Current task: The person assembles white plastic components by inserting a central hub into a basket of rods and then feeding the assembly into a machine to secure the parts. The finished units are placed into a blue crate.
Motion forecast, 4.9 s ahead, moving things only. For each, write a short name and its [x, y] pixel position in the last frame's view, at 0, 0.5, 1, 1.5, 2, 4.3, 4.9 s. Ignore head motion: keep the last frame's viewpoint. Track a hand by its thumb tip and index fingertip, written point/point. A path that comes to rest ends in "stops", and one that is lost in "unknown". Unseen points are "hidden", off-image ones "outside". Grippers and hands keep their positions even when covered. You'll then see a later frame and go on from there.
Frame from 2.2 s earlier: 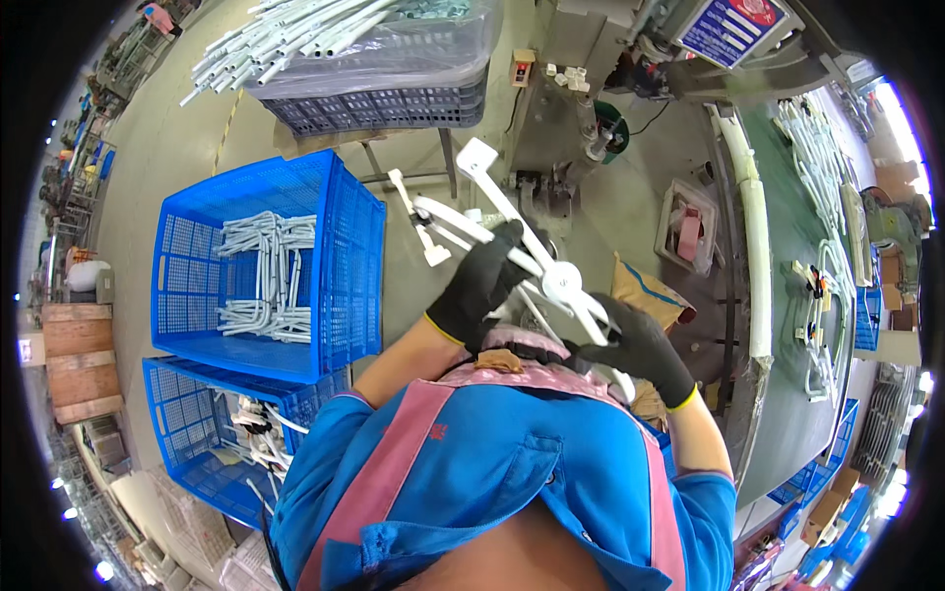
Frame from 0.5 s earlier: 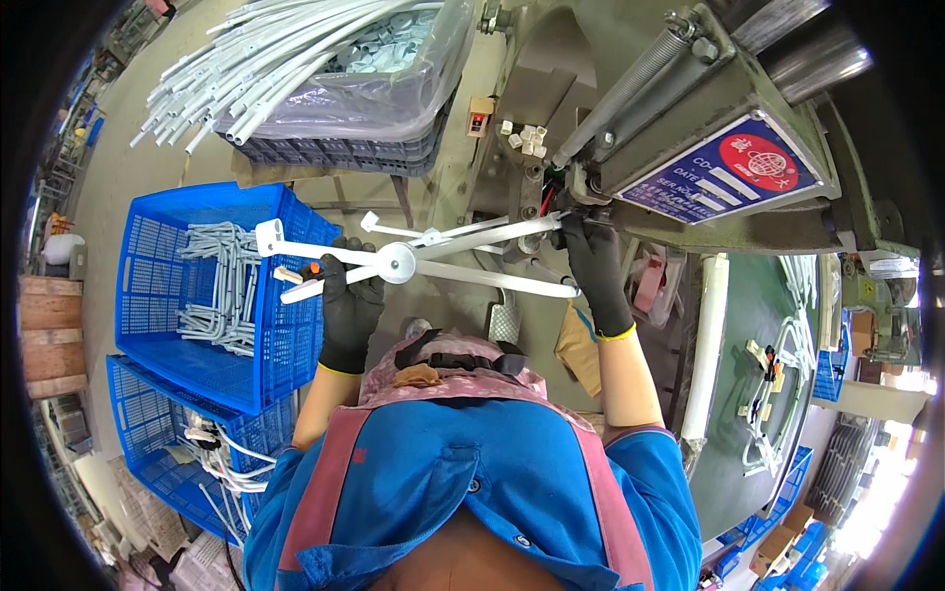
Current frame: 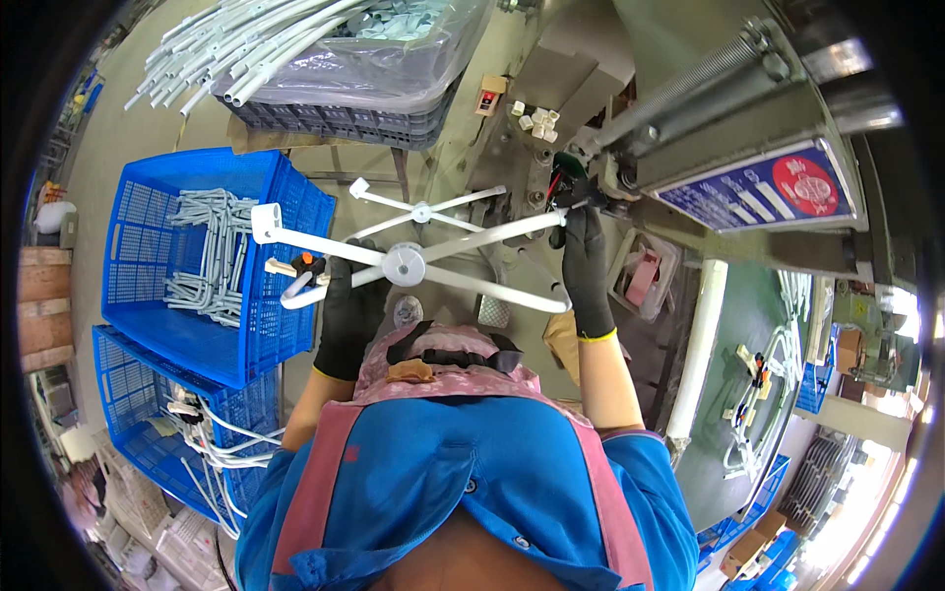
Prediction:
white cross-shaped folding tube frame: [405, 264] [409, 257] [439, 248] [451, 212] [420, 212] [419, 246] [398, 262]
long curved white tube: hidden hidden hidden [217, 148] [318, 81] [453, 219] [412, 199]
left hand: [331, 260]/[358, 243] [332, 249]/[365, 227] [287, 96]/[285, 74] [151, 274]/[154, 254] [444, 319]/[439, 277] [290, 169]/[308, 164] [282, 176]/[278, 177]
right hand: [571, 211]/[556, 217] [565, 218]/[555, 220] [584, 231]/[572, 224] [485, 257]/[473, 241] [427, 259]/[414, 256] [602, 298]/[599, 294] [564, 250]/[564, 221]

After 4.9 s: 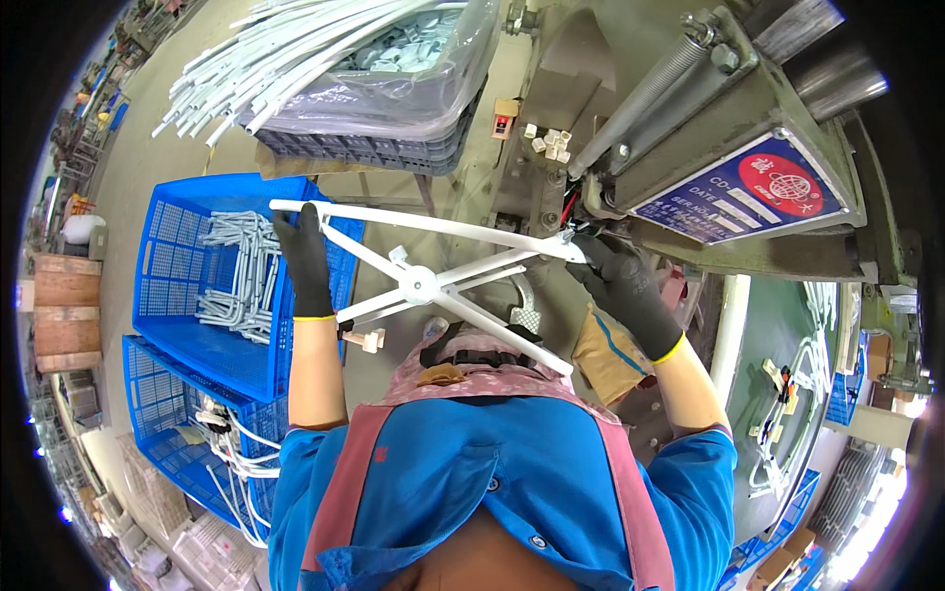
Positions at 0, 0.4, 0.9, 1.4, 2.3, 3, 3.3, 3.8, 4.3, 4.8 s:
white cross-shaped folding tube frame: [419, 285] [419, 291] [438, 295] [529, 248] [518, 289] stops
long curved white tube: [428, 225] [435, 220] [427, 222] [397, 238] hidden hidden hidden hidden hidden hidden
bundle of white U-shaped tubes: [260, 281] [260, 281] [260, 281] [260, 281] [260, 281] [260, 281] [260, 281] [286, 284] [306, 290] [296, 284]
left hand: [306, 203]/[303, 204] [390, 225]/[390, 207] [394, 225]/[392, 209] [325, 237]/[312, 219] [259, 347]/[253, 350] [243, 337]/[246, 334] [273, 281]/[277, 286] [301, 291]/[300, 299] [311, 302]/[316, 297] [301, 288]/[306, 293]
right hand: [576, 270]/[574, 242] [581, 255]/[581, 230] [584, 261]/[578, 236] [476, 309]/[477, 237] [489, 222]/[510, 226] [254, 221]/[254, 218] [261, 215]/[263, 209] [263, 215]/[265, 208] [260, 215]/[262, 209] [258, 216]/[258, 210]

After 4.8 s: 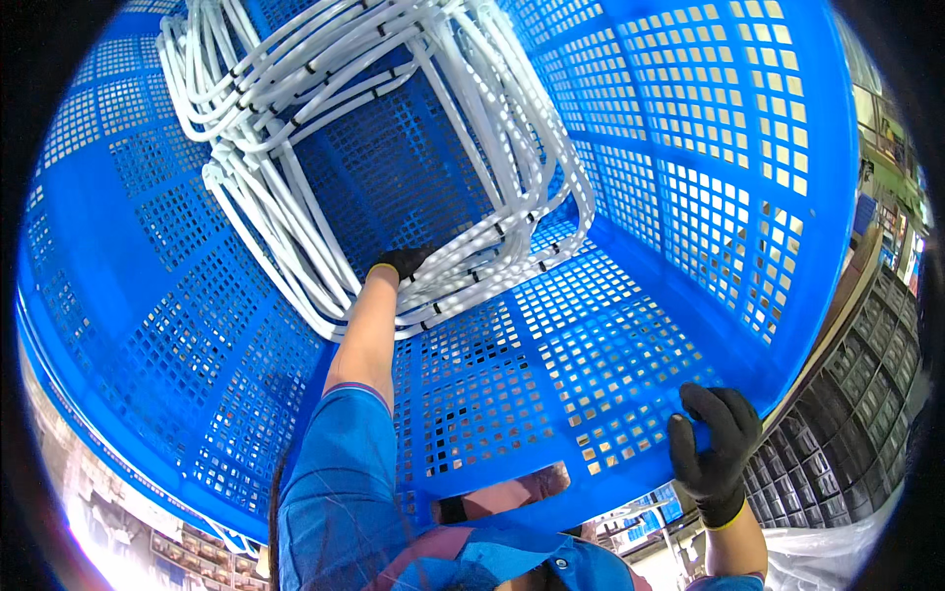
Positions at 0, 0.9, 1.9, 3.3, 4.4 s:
bundle of white U-shaped tubes: [450, 269] [447, 485] hidden [641, 333] [641, 333]
blue crate of tubes with black and orange fittings: [155, 449] [155, 449] [155, 449] [121, 436] [79, 385]
left hand: [437, 247]/[422, 232] [380, 482]/[395, 454] [351, 576]/[361, 564] [192, 422]/[162, 421] [92, 360]/[81, 359]
right hand: [675, 418]/[689, 394] [510, 465]/[482, 453] unknown

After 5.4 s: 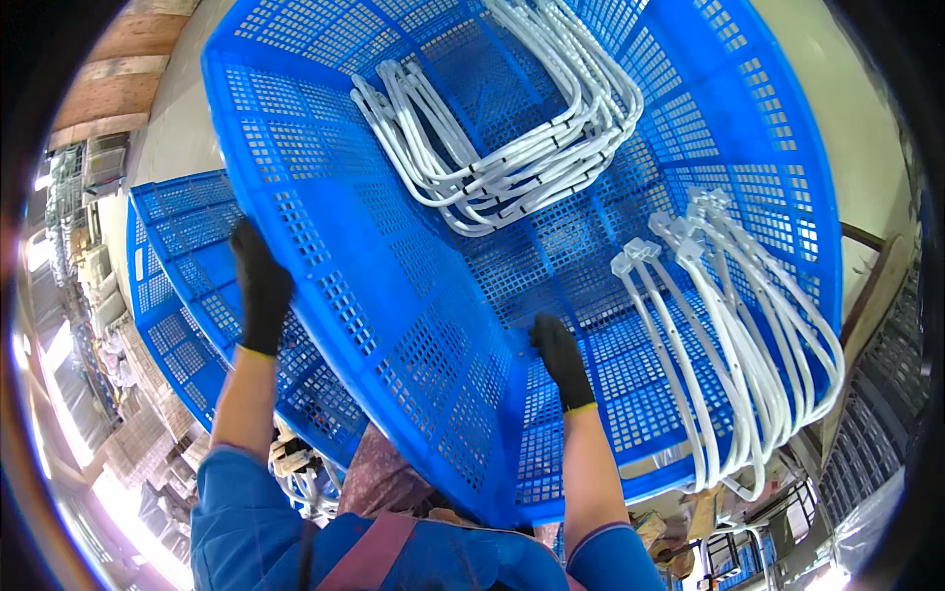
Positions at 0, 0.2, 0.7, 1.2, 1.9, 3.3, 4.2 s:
bundle of white U-shaped tubes: [524, 163] [524, 163] [527, 169] [532, 212] [529, 223] [221, 486] outside
left hand: [267, 243]/[241, 213] [361, 196]/[364, 167] [517, 141]/[510, 140] [538, 192]/[523, 192] [517, 203]/[517, 208] outside/[381, 559] outside
right hand: [537, 332]/[535, 326] [534, 301]/[528, 297] [564, 243]/[554, 243] [578, 217]/[558, 208] [578, 228]/[549, 218] [401, 580]/[368, 535] unknown

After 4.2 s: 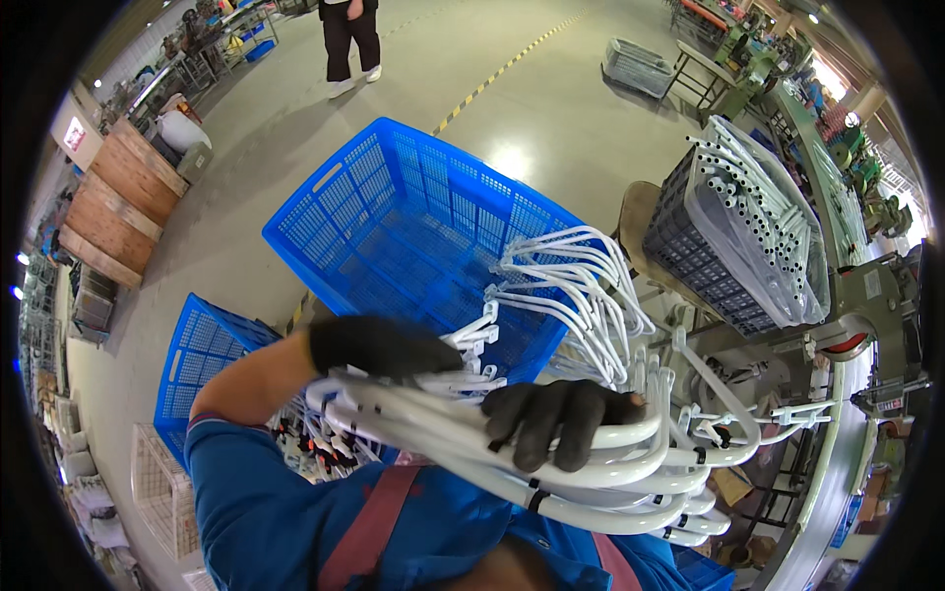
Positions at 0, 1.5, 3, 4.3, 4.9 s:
bundle of white U-shaped tubes: [524, 451] [529, 377] [553, 347] stops
left hand: [416, 384]/[443, 369] [510, 364]/[516, 355] [426, 419]/[418, 405] [482, 392]/[480, 391] [399, 379]/[391, 369]
right hand: [646, 418]/[594, 468] [595, 397]/[580, 389] [622, 390]/[629, 382] [620, 386]/[616, 392] [569, 399]/[566, 378]

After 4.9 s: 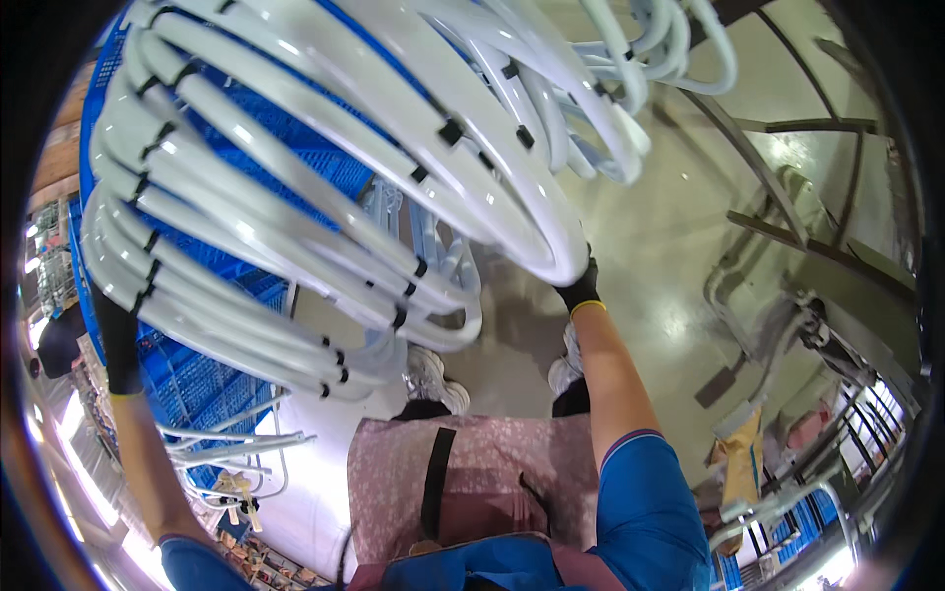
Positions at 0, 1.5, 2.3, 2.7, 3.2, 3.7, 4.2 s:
blue crate of tubes with black and orange fittings: [199, 399] [199, 399] [139, 366] [151, 379] [170, 423] [169, 445] [167, 555]
left hand: [132, 277]/[123, 263] [299, 302]/[292, 279] [198, 382]/[190, 372] [222, 388]/[222, 384] [312, 467]/[309, 453] [361, 476]/[346, 453] [311, 522]/[295, 498]

